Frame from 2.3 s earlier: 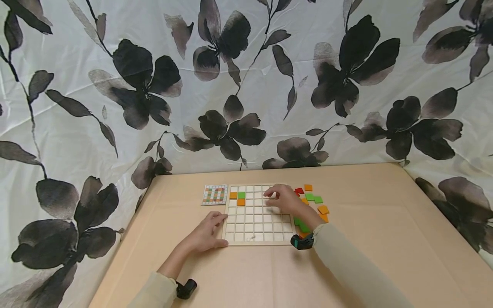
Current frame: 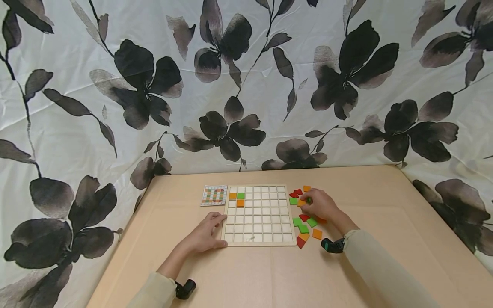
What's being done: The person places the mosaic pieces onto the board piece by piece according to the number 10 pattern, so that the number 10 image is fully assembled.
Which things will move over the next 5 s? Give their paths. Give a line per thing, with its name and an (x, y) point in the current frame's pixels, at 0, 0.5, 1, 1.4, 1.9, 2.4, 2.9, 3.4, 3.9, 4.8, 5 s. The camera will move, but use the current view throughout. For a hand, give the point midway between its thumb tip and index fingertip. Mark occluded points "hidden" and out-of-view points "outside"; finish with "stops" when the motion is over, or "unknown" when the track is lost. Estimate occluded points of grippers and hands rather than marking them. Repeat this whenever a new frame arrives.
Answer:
orange square tile: (301, 204) (296, 202) (286, 203) (275, 203) (265, 206) (255, 209) (246, 212) (242, 212) stops
right hand: (301, 205) (294, 204) (284, 205) (273, 205) (262, 209) (252, 212) (243, 213) (240, 213) stops

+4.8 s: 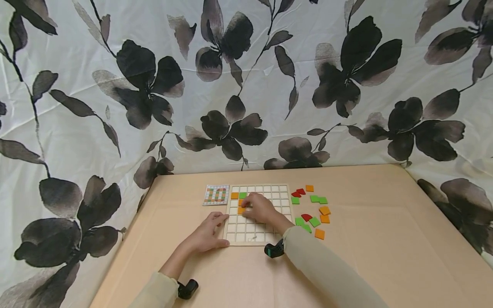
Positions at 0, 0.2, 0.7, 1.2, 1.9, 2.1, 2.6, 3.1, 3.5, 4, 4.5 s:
right hand: (240, 212) (240, 212) (240, 211) (240, 210) (240, 218) (240, 218) (242, 213) (258, 209) (278, 204) (293, 202) (294, 203)

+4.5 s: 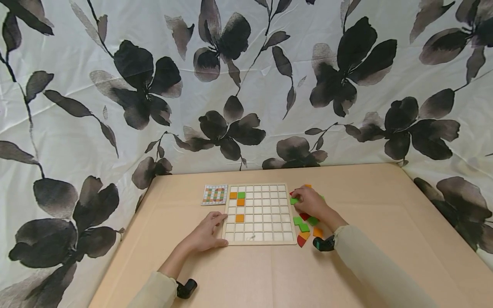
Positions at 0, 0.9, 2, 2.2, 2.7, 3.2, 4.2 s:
green square tile: (294, 201) (292, 203) (260, 207) (253, 209) (242, 210) stops
right hand: (292, 202) (290, 205) (257, 209) (251, 210) (240, 211) (238, 211) (244, 208)

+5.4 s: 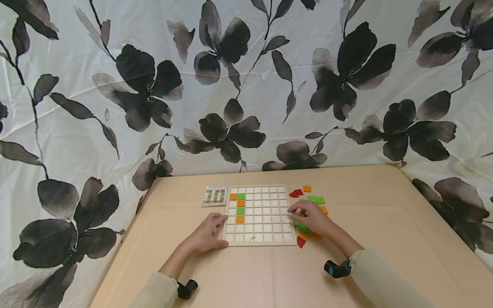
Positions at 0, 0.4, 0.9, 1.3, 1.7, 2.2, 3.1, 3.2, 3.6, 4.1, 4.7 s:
green square tile: (303, 228) (303, 228) (303, 229) (298, 225) (287, 221) (265, 225) (241, 228) (241, 228) (238, 228) stops
right hand: (288, 217) (299, 227) (302, 232) (296, 227) (284, 224) (262, 227) (238, 230) (237, 230) (236, 231) (235, 230) (248, 226)

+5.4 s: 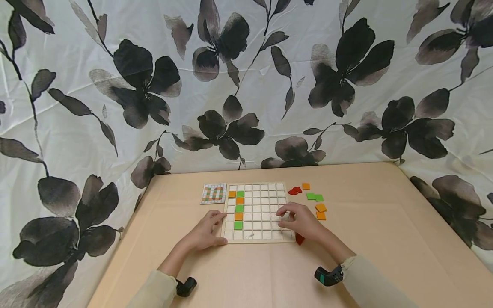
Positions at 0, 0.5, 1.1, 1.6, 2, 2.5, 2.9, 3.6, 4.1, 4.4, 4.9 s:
orange square tile: (303, 231) (303, 231) (303, 233) (300, 230) (288, 226) (274, 227) (261, 226) (247, 225) stops
right hand: (276, 222) (295, 226) (299, 236) (299, 233) (286, 230) (271, 230) (258, 228) (245, 227) (244, 228) (246, 226) (258, 222)

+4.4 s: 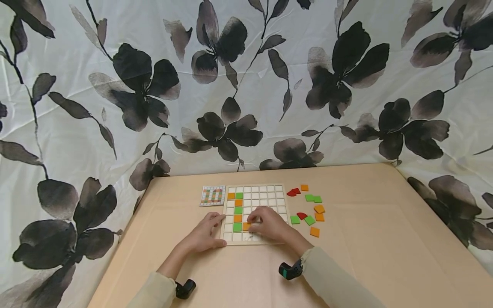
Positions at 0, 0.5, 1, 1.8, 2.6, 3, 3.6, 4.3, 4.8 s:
orange square tile: (319, 209) (319, 209) (319, 209) (319, 209) (318, 209) (318, 209) (315, 209) (301, 209) (284, 210)
right hand: (245, 228) (257, 223) (271, 220) (306, 213) (317, 210) (318, 210) (316, 210) (301, 211) (283, 212)

